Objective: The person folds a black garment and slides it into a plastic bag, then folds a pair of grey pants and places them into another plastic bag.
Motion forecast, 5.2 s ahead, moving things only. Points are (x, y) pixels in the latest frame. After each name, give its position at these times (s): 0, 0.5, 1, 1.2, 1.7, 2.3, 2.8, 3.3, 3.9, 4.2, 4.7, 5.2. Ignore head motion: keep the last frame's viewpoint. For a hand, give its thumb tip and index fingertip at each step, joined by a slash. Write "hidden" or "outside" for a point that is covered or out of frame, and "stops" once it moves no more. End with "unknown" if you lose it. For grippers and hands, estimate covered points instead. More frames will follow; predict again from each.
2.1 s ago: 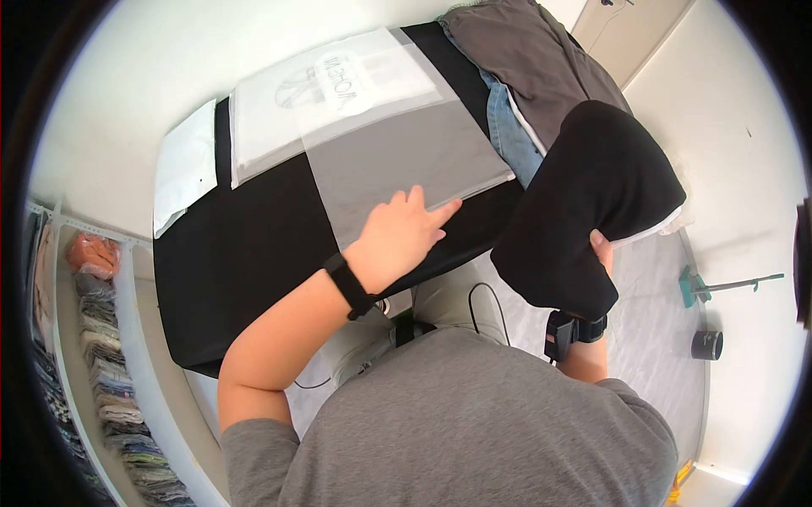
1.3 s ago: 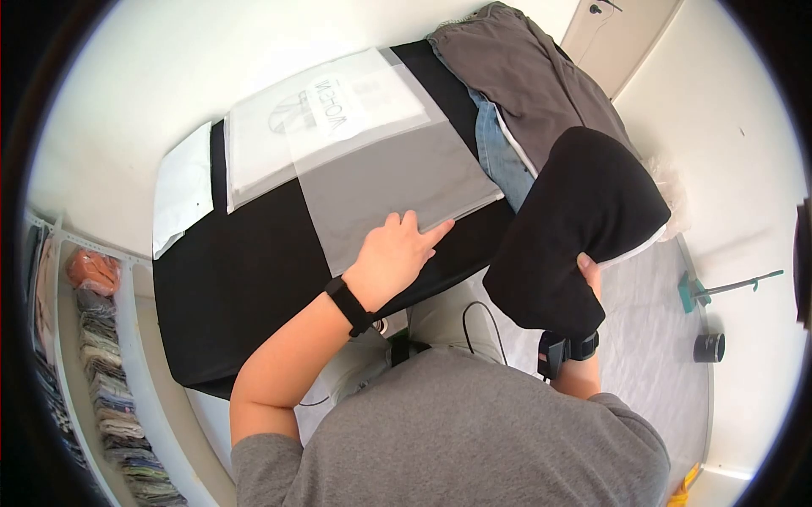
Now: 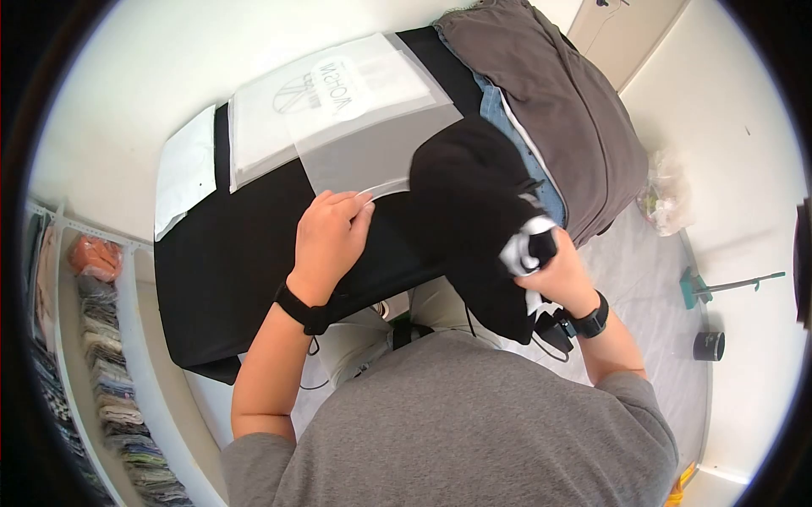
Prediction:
black garment with white trim: (480, 215) (437, 237) (434, 242) (446, 221) (430, 127) (444, 101) (423, 143) (400, 160) (385, 166) (370, 153) (370, 158) (364, 169)
clear plastic zip bag: (378, 142) (373, 143) (371, 149) (368, 148) (409, 112) (444, 73) (429, 143) (404, 171) (388, 179) (375, 169) (378, 175) (373, 186)
left hand: (367, 209)/(368, 201) (347, 216)/(362, 188) (337, 237)/(360, 182) (352, 231)/(375, 171) (455, 233)/(487, 186) (369, 207)/(381, 145) (389, 278)/(373, 232) (367, 288)/(357, 253) (343, 296)/(340, 265) (345, 299)/(344, 268) (337, 300)/(335, 270) (267, 194)/(277, 213)
right hand: (513, 271)/(514, 228) (490, 292)/(484, 261) (489, 275)/(469, 233) (473, 245)/(465, 208) (450, 160)/(443, 149) (454, 136)/(457, 113) (412, 138)/(437, 105) (361, 177)/(382, 130) (386, 219)/(353, 180) (370, 194)/(339, 159) (350, 235)/(325, 178) (443, 136)/(448, 156)

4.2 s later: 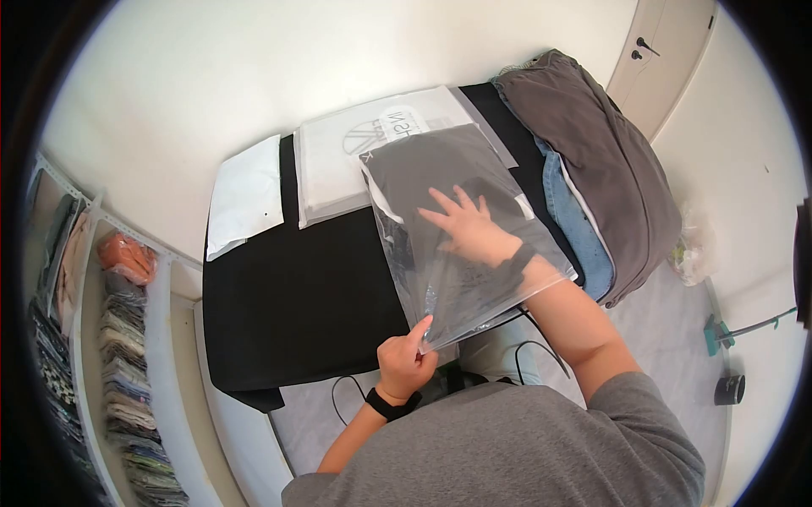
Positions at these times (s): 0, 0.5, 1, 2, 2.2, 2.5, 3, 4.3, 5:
black garment with white trim: (447, 209) (452, 216) (446, 225) (448, 231) (453, 235) (457, 233) (451, 239) (430, 237) (432, 231)
clear plastic zip bag: (454, 226) (459, 232) (453, 242) (452, 250) (458, 256) (461, 252) (455, 254) (430, 241) (435, 235)
left hand: (423, 346)/(429, 318) (415, 346)/(419, 319) (360, 239)/(357, 257) (390, 272)/(384, 287) (376, 288)/(376, 287) (388, 321)/(410, 292) (373, 300)/(385, 314) (434, 281)/(428, 236) (429, 262)/(430, 213)
right hand: (447, 249)/(422, 212) (431, 287)/(414, 230) (523, 202)/(521, 220) (517, 253)/(516, 244) (542, 257)/(541, 241) (544, 279)/(530, 261) (546, 262)/(536, 278) (470, 269)/(450, 243) (463, 253)/(435, 217)

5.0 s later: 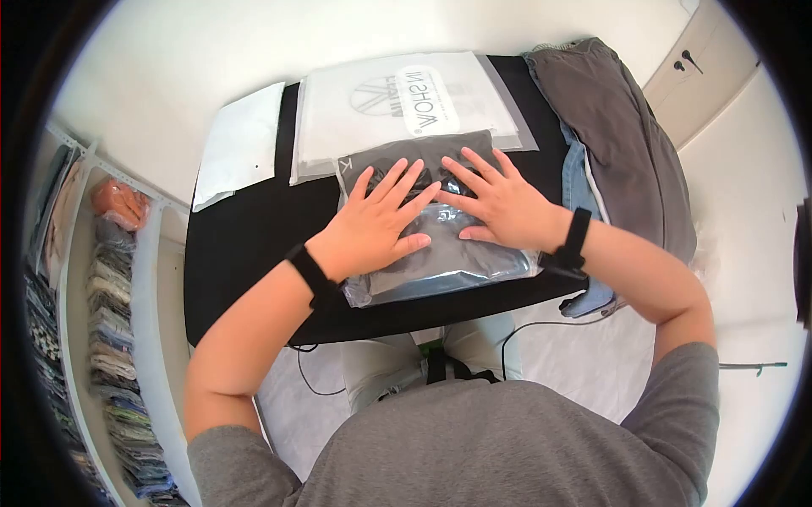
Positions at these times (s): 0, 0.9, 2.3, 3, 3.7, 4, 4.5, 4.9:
black garment with white trim: (431, 209) hidden (445, 209) (434, 217) (445, 216) (438, 225) (427, 232) (423, 236)
clear plastic zip bag: (434, 215) hidden (458, 223) (439, 226) (447, 229) (440, 235) (430, 238) (426, 240)
right hand: (462, 238)/(437, 194) (532, 177)/(528, 171) (527, 192)/(521, 194) (528, 191)/(518, 194) (565, 249)/(556, 250) (546, 280)/(536, 272) (532, 260)/(534, 274) (471, 302)/(469, 268)

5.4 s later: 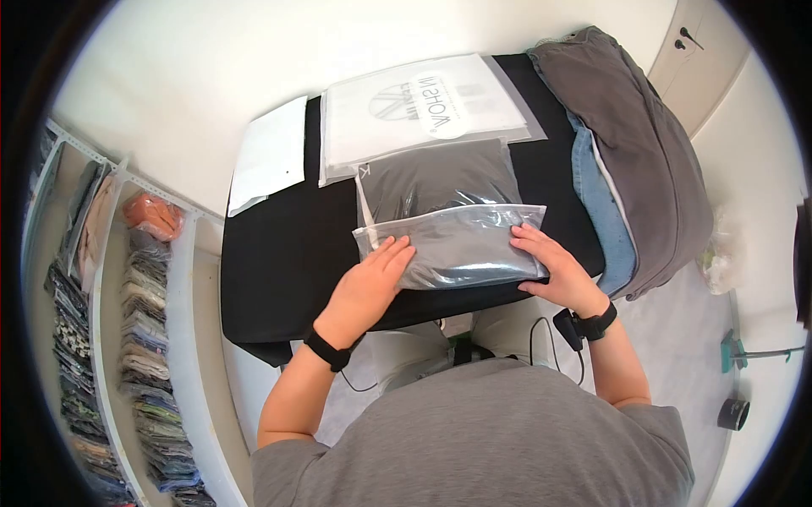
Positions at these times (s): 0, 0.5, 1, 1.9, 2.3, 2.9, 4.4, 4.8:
black garment with white trim: (444, 213) (437, 219) (411, 167) (422, 239) (419, 240) (253, 130) (266, 141) (266, 141)
clear plastic zip bag: (444, 215) (437, 213) (411, 164) (422, 239) (419, 240) (253, 130) (266, 141) (266, 141)
left hand: (397, 289)/(415, 249) (347, 202)/(357, 193) (350, 204)/(352, 182) (351, 210)/(366, 231) (357, 230)/(371, 224) (214, 159)/(223, 152) (315, 179)/(334, 175) (324, 169)/(342, 166)
right hand: (524, 288)/(511, 243) (524, 224)/(523, 173) (488, 169)/(480, 152) (457, 280)/(436, 234) (511, 237)/(503, 203) (559, 252)/(552, 243) (603, 140)/(589, 140) (626, 143)/(610, 135)

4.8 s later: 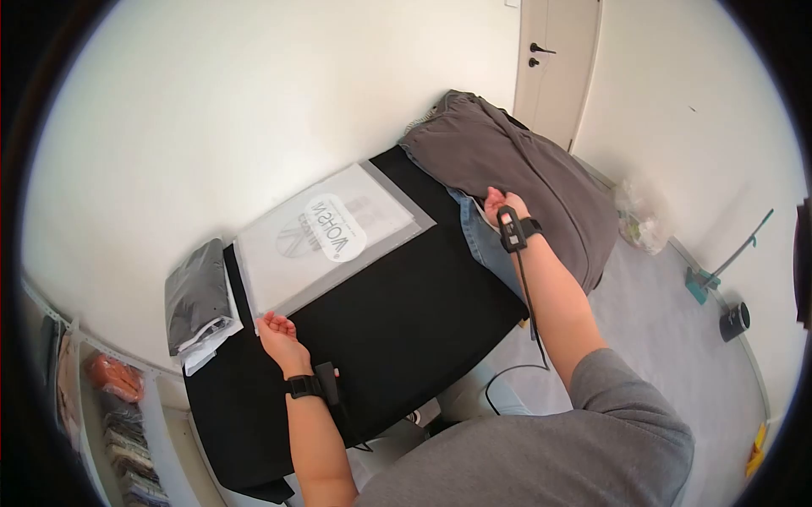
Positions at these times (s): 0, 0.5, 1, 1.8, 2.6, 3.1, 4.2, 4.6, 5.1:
grey drawstring pants: (539, 177) (538, 172) (512, 245) (521, 259) (643, 302) (623, 333) (617, 319) (617, 323) (629, 313)
left hand: (255, 319)/(270, 311) (257, 320)/(271, 313) (262, 318)/(276, 312) (263, 314)/(278, 309) (560, 308)/(569, 305) (590, 279)/(590, 267) (617, 257)/(610, 247) (622, 239)/(612, 236) (631, 241)/(618, 238)
right hand: (507, 189)/(490, 190) (500, 162)/(498, 165) (524, 222)/(519, 250) (489, 168)/(495, 163) (746, 238)/(728, 211) (747, 288)/(741, 266) (735, 299)/(723, 294) (726, 289)/(715, 287) (730, 295)/(719, 293)

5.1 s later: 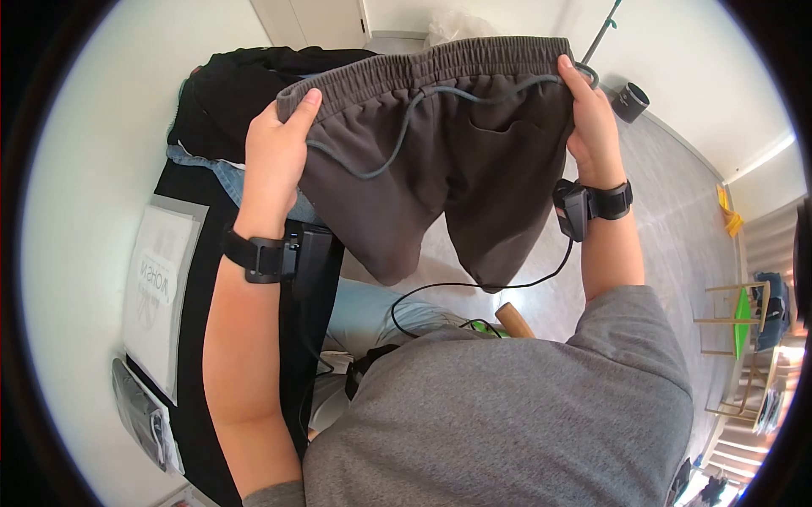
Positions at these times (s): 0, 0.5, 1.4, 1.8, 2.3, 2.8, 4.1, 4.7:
grey drawstring pants: (438, 152) (482, 297) (388, 202) (428, 277) (398, 239) (378, 223) (360, 170) (239, 309)
left hand: (315, 90)/(318, 96) (293, 392)/(322, 351) (262, 179)/(244, 127) (385, 300)/(383, 241) (408, 305)/(368, 297) (358, 285)/(319, 279) (308, 141)/(287, 127) unknown
right hand: (564, 59)/(546, 65) (652, 154)/(631, 159) (506, 44)/(443, 37) (462, 212)/(445, 205) (412, 179)/(375, 183) (419, 167)/(385, 163) (432, 250)/(419, 213) (435, 199)/(438, 191)

